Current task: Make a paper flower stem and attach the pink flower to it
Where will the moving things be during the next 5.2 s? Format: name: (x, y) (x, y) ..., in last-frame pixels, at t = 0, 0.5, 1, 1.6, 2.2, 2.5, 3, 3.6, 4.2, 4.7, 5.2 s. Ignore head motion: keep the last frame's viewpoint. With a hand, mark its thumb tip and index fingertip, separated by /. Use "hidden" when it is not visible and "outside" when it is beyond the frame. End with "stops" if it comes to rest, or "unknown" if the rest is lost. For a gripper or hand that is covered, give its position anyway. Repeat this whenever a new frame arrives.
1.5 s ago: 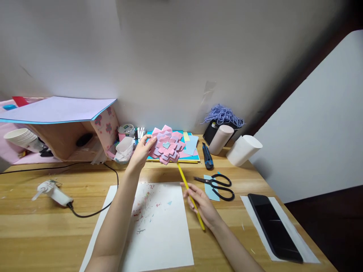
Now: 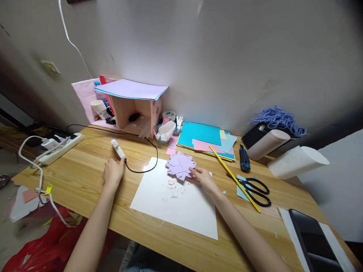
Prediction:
pink and lilac paper flower: (180, 165) (178, 164) (178, 164) (182, 166) (174, 163) (173, 164) (173, 165) (172, 162) (173, 160) (173, 160) (170, 161)
white hot glue gun: (118, 149) (121, 152) (171, 141) (207, 166) (191, 165) (189, 164) (188, 164) (191, 169) (196, 178) (196, 178) (185, 161)
left hand: (126, 158)/(120, 162) (130, 161)/(126, 165) (155, 186)/(150, 160) (177, 158)/(170, 152) (170, 155)/(169, 156) (170, 156)/(169, 157) (170, 156)/(169, 157) (169, 155)/(168, 156) stops
right hand: (190, 169)/(189, 173) (153, 168)/(153, 162) (165, 146)/(156, 151) (205, 172)/(200, 182) (190, 173)/(188, 183) (187, 172)/(186, 179) (186, 172)/(187, 179) (189, 178)/(190, 189) (193, 189)/(195, 200) (195, 187)/(195, 197) (183, 169)/(182, 173)

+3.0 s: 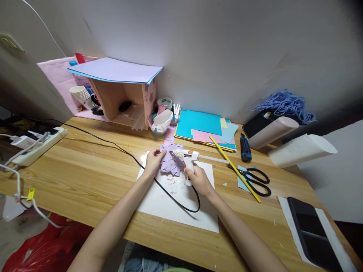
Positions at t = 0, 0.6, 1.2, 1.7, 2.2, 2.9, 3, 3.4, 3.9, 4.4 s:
white hot glue gun: (188, 159) (191, 164) (197, 174) (197, 174) (184, 156) (182, 156) (183, 158) (189, 163) (192, 170) (193, 169)
right hand: (186, 167)/(186, 175) (189, 174)/(190, 185) (194, 185)/(195, 196) (195, 183)/(196, 193) (182, 165)/(181, 168) (181, 166)/(179, 168) (182, 168)/(181, 170) (187, 173)/(186, 178) (191, 180)/(194, 189) (192, 178)/(189, 181)

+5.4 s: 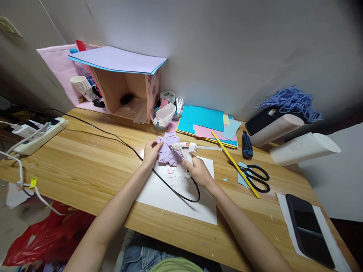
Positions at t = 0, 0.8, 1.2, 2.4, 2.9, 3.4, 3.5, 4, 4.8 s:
pink and lilac paper flower: (168, 149) (171, 149) (171, 149) (168, 151) (168, 151) (168, 151) (168, 151) (173, 150) (178, 152)
yellow rolled paper stem: (235, 165) (235, 165) (235, 165) (235, 165) (235, 165) (235, 165) (235, 165) (232, 157) (210, 162)
white hot glue gun: (186, 150) (195, 163) (195, 163) (122, 131) (106, 127) stops
right hand: (184, 159)/(187, 167) (194, 173)/(193, 179) (194, 173)/(196, 181) (110, 138)/(114, 135) (97, 136)/(105, 131) (156, 151)/(157, 159) (179, 151)/(178, 158) (235, 158)/(234, 160) (216, 168)/(210, 163)

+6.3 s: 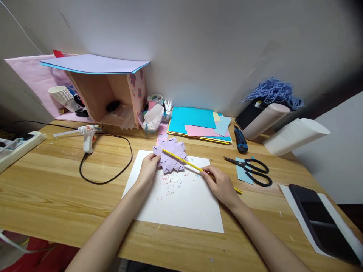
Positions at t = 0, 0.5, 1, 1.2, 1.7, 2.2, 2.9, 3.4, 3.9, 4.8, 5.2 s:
yellow rolled paper stem: (201, 171) (200, 171) (200, 170) (200, 170) (200, 171) (199, 171) (198, 171) (202, 171) (188, 164) stops
left hand: (163, 155)/(163, 156) (164, 156)/(163, 156) (161, 155)/(160, 156) (160, 155)/(159, 156) (164, 151)/(165, 151) (166, 150)/(165, 151) (165, 150)/(166, 151) (167, 152)/(167, 149) (168, 152)/(168, 151) stops
right hand: (204, 172)/(201, 173) (204, 173)/(200, 173) (204, 173)/(201, 174) (204, 173)/(201, 174) (204, 175)/(201, 175) (203, 175)/(200, 175) (202, 175)/(200, 176) (190, 170)/(187, 163) (186, 167)/(185, 167) stops

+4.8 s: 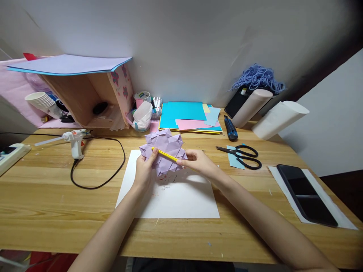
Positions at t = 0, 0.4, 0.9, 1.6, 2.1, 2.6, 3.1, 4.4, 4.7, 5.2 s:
pink and lilac paper flower: (164, 152) (164, 152) (165, 151) (163, 151) (160, 149) (159, 149) (160, 149) (151, 146) stops
left hand: (159, 149)/(160, 149) (158, 149)/(160, 150) (159, 149)/(162, 148) (159, 149)/(159, 146) (157, 148)/(157, 145) (157, 148)/(156, 143) (157, 148)/(156, 144) (147, 144)/(147, 144) (146, 144)/(146, 143) (143, 142)/(145, 142)
right hand: (176, 161)/(176, 162) (177, 163)/(176, 162) (177, 162)/(177, 161) (177, 162)/(177, 159) (178, 158)/(182, 161) (178, 158)/(181, 162) (177, 160)/(179, 162) (179, 161)/(180, 169) stops

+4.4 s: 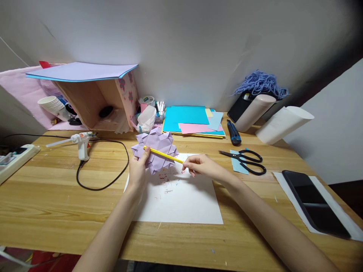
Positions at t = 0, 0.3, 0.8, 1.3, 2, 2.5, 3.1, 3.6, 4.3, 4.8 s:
pink and lilac paper flower: (155, 149) (155, 149) (153, 150) (162, 150) (166, 153) (167, 151) (164, 152) (145, 142) (171, 117) (152, 120)
yellow rolled paper stem: (181, 162) (182, 162) (184, 162) (180, 161) (185, 164) (184, 162) (180, 162) (182, 159) (186, 179) (174, 179)
left hand: (151, 146)/(151, 146) (151, 146)/(150, 146) (148, 145)/(149, 145) (154, 150)/(155, 147) (166, 159)/(162, 152) (160, 152)/(161, 151) (158, 150)/(158, 149) (134, 143)/(138, 139) (179, 162)/(183, 158) (168, 156)/(171, 157)
right hand: (182, 164)/(183, 173) (183, 164)/(184, 173) (185, 162)/(186, 173) (182, 164)/(181, 156) (182, 166)/(181, 163) (182, 163)/(182, 161) (181, 164)/(182, 164) (187, 165)/(186, 171) (178, 165)/(176, 162) (173, 174)/(168, 166)

